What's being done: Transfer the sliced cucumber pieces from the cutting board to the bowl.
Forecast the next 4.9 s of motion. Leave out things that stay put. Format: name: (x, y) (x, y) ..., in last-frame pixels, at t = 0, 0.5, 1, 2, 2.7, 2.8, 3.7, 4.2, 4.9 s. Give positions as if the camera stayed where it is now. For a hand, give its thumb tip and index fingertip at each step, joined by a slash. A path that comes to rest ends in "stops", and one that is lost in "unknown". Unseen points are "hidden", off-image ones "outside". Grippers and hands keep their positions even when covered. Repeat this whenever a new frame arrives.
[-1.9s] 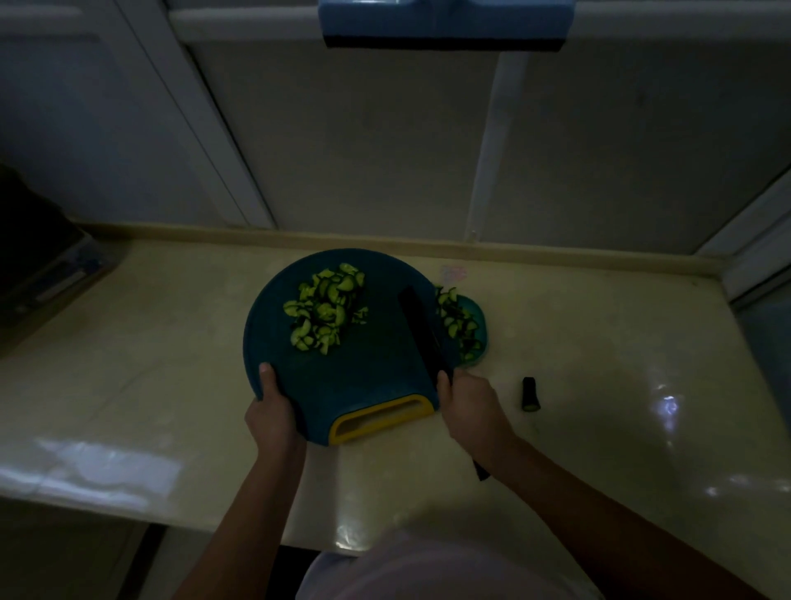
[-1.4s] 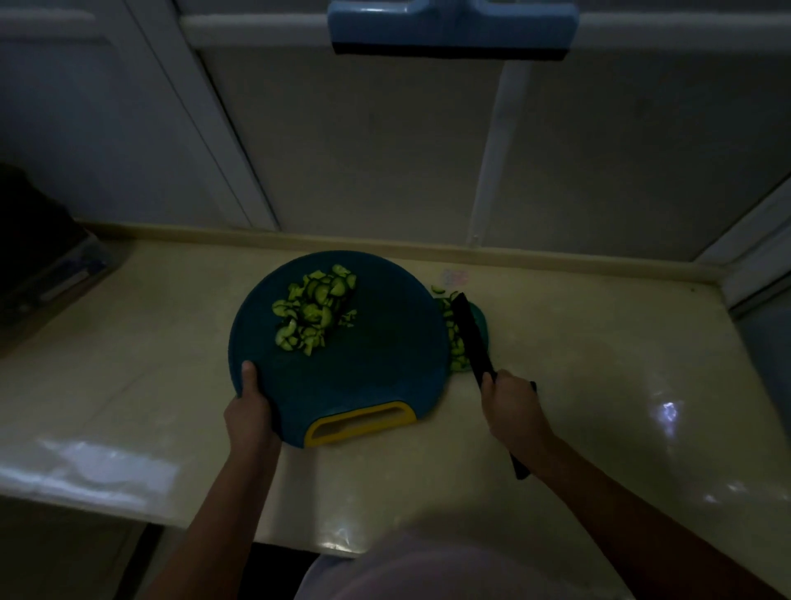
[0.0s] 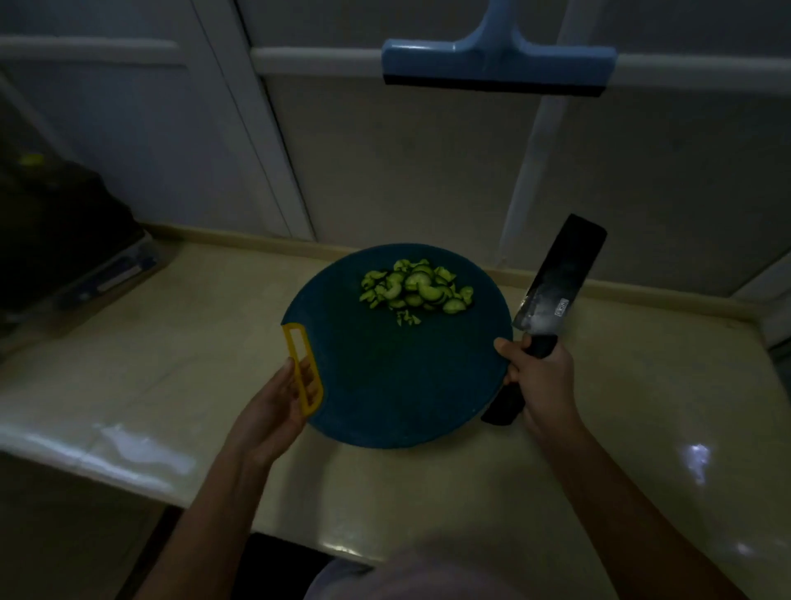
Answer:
round teal cutting board with yellow handle: (397, 345) (396, 341) (388, 350) (378, 374) (360, 371) (364, 369) (381, 363) (341, 368) (387, 384)
black kitchen knife: (545, 315) (537, 322) (468, 377) (483, 387) (500, 372) (494, 374) (498, 384) (506, 370) (430, 371)
pile of cucumber slices: (417, 288) (419, 285) (428, 311) (432, 342) (409, 338) (412, 337) (433, 321) (380, 321) (447, 338)
left hand: (292, 362)/(321, 354) (340, 373)/(351, 362) (317, 355)/(331, 343) (315, 380)/(333, 370) (294, 378)/(313, 368) (296, 376)/(314, 366) (318, 369)/(335, 359) (272, 375)/(291, 364) (329, 372)/(337, 371)
right hand: (499, 341)/(523, 348) (497, 347)/(518, 362) (479, 387)/(491, 410) (492, 396)/(503, 413) (511, 384)/(521, 403) (506, 389)/(517, 410) (510, 393)/(521, 407) (519, 381)/(531, 401) (440, 376)/(456, 396)

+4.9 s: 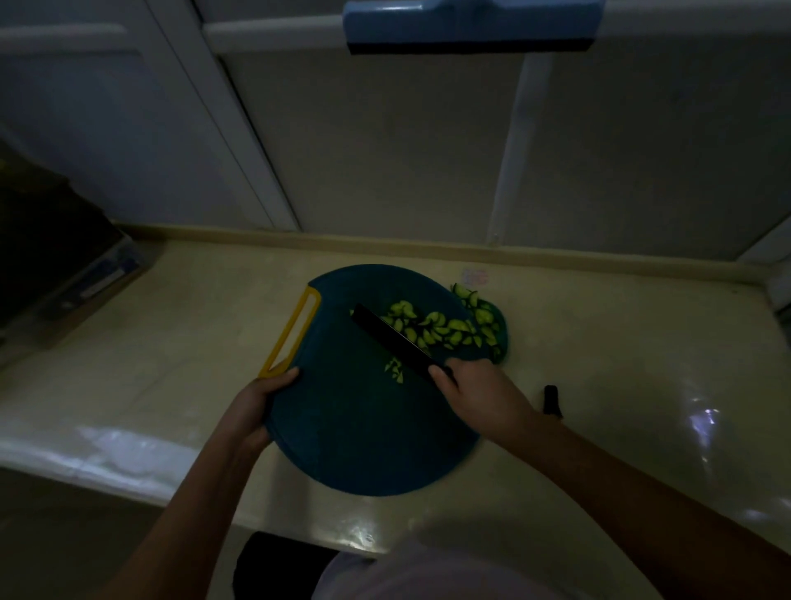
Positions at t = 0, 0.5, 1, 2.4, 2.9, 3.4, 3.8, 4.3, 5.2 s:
round teal cutting board with yellow handle: (376, 377) (371, 386) (371, 396) (357, 396) (346, 391) (333, 386) (334, 370) (345, 357) (302, 380)
black kitchen knife: (420, 361) (441, 367) (446, 378) (443, 373) (452, 371) (459, 371) (464, 371) (473, 366) (501, 352)
pile of cucumber slices: (435, 327) (457, 324) (464, 328) (475, 330) (468, 328) stops
left hand: (314, 370)/(324, 368) (301, 388)/(319, 381) (302, 396)/(321, 388) (294, 400)/(313, 394) (282, 400)/(300, 393) (266, 401)/(281, 390) (265, 385)/(280, 373) (285, 371)/(291, 362) (240, 413)/(222, 434)
right hand: (431, 365)/(448, 385) (453, 375)/(462, 394) (460, 385)/(469, 401) (441, 370)/(432, 392) (450, 369)/(438, 393) (458, 370)/(446, 391) (465, 368)/(465, 397) (476, 368)/(485, 400) (497, 371)/(523, 369)

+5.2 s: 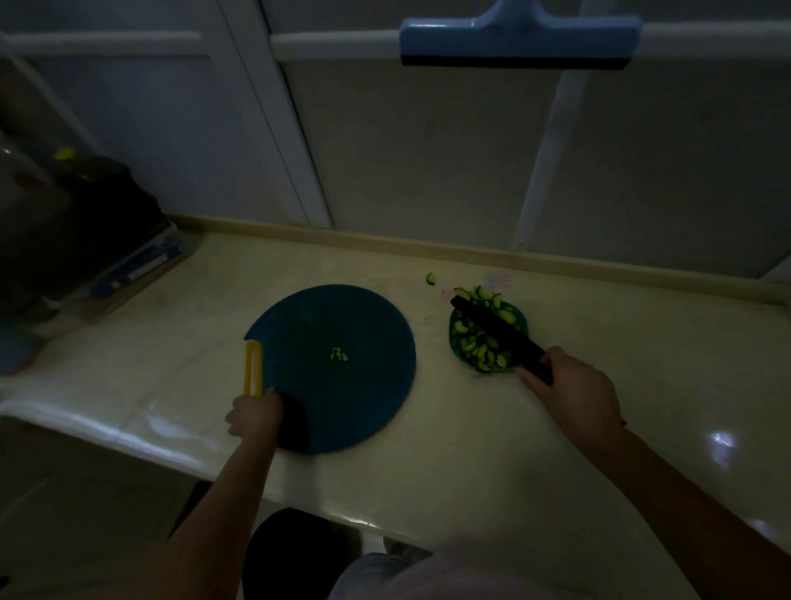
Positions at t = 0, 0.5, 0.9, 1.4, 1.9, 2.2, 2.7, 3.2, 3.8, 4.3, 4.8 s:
round teal cutting board with yellow handle: (329, 367) (335, 360) (335, 360) (335, 360) (340, 367) (335, 380) (330, 429) (246, 485) outside outside outside
black kitchen knife: (524, 349) (556, 359) (581, 372) (596, 370) (486, 381) (437, 394) (421, 443) (311, 481) outside outside outside
left hand: (271, 393)/(252, 412) (478, 354)/(487, 297) (510, 363)/(514, 307) (476, 312)/(477, 300) (340, 423)/(313, 397) (325, 460)/(308, 435) (263, 478)/(275, 488) (106, 559)/(152, 541) outside outside outside
right hand: (519, 366)/(544, 366) (546, 373)/(569, 356) (577, 417)/(602, 388) (589, 389)/(612, 398) (493, 397)/(516, 425) (440, 407)/(460, 433) (404, 443)/(417, 417) (306, 502)/(335, 516) outside outside outside

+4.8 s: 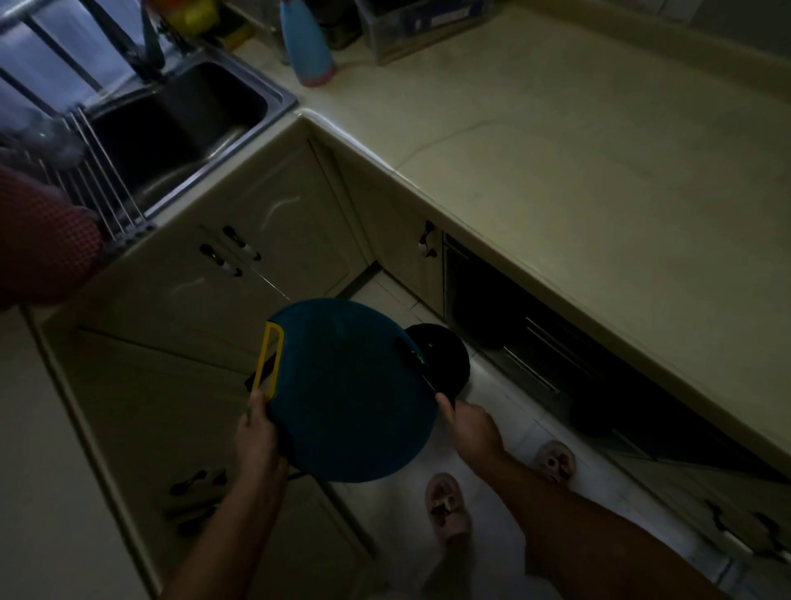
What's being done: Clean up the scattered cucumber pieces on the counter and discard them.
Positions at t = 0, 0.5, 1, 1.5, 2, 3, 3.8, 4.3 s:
round teal cutting board with yellow handle: (347, 388) (330, 385) (315, 372) (342, 334) (356, 307) (438, 302) (650, 186) (645, 183)
black kitchen knife: (436, 384) (433, 369) (458, 361) (453, 361) (488, 370) (643, 288) outside outside
left hand: (255, 391)/(267, 403) (246, 384)/(261, 397) (221, 374)/(237, 380) (252, 316)/(268, 334) (293, 289)/(297, 315) (325, 291)/(357, 305) (591, 190)/(579, 217) (652, 177)/(617, 166)
right hand: (441, 401)/(456, 415) (436, 361)/(449, 388) (455, 367)/(475, 368) (474, 369)/(474, 376) (503, 378)/(511, 378) (586, 316)/(600, 325) outside outside

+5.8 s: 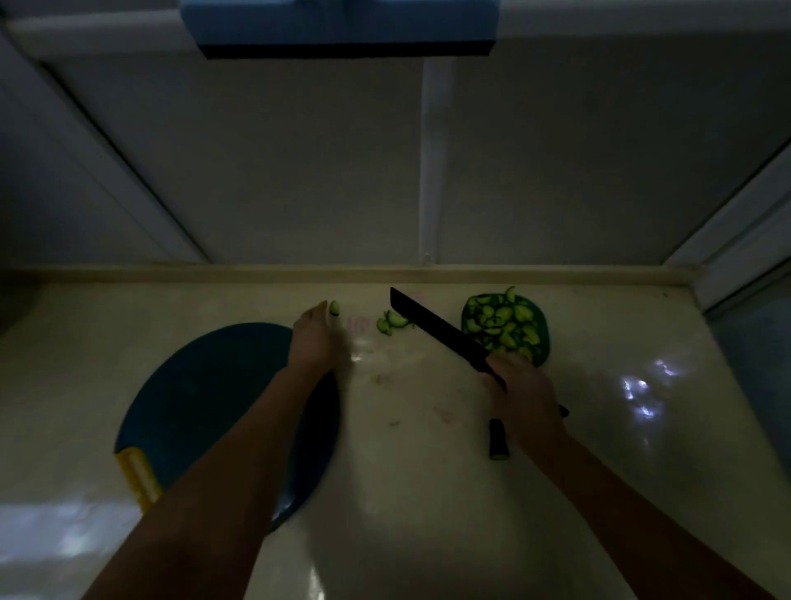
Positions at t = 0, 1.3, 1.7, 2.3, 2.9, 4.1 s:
black kitchen knife: (471, 351) (502, 354) (476, 387) (517, 415) (550, 488) (434, 506)
small teal bowl: (506, 330) (500, 313) stops
pile of cucumber slices: (504, 325) (499, 309) stops
dark cucumber end piece: (498, 439) (498, 439) (498, 439) (498, 439) (498, 439) (442, 524)
single cucumber slice: (334, 308) (527, 449) (527, 449) (527, 449) (527, 449) hidden
small clump of cucumber slices: (392, 322) (392, 322) (403, 392) (423, 455) (423, 455) (409, 515)
right hand: (488, 373)/(491, 357) (511, 360)/(514, 362) (512, 419)/(494, 395) (549, 440)/(537, 425) (557, 533)/(559, 520) (467, 539)/(458, 530)

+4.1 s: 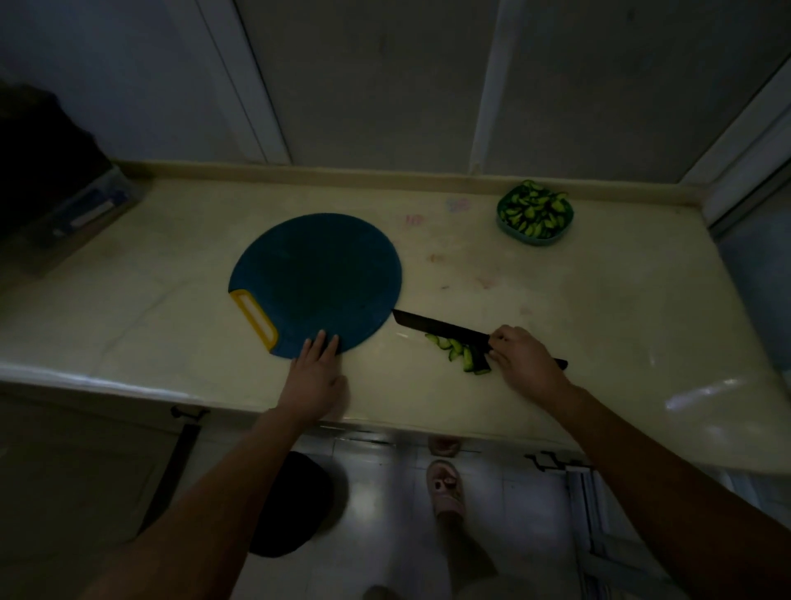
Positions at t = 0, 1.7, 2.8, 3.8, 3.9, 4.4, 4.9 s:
black kitchen knife: (476, 340) (287, 481) (428, 399) (487, 364) (484, 366) (475, 464) (543, 372)
dark cucumber end piece: (480, 360) hidden (474, 385) (470, 376) (470, 379) hidden hidden
black trash bin: (288, 504) (273, 504) (290, 576) (412, 536) (414, 535) (422, 539) (422, 541)
small clump of cucumber slices: (455, 350) hidden (449, 381) (447, 367) (445, 371) (410, 536) (423, 543)
left hand: (341, 374)/(330, 334) (284, 541)/(286, 541) outside (337, 560)/(340, 562) (338, 560)/(340, 562) (341, 565)/(347, 563) (342, 569)/(347, 566)
right hand: (500, 363)/(494, 356) (289, 492)/(296, 481) (435, 433)/(441, 412) (503, 388)/(498, 367) (502, 388)/(494, 369) (494, 499)/(485, 483) (553, 397)/(555, 391)

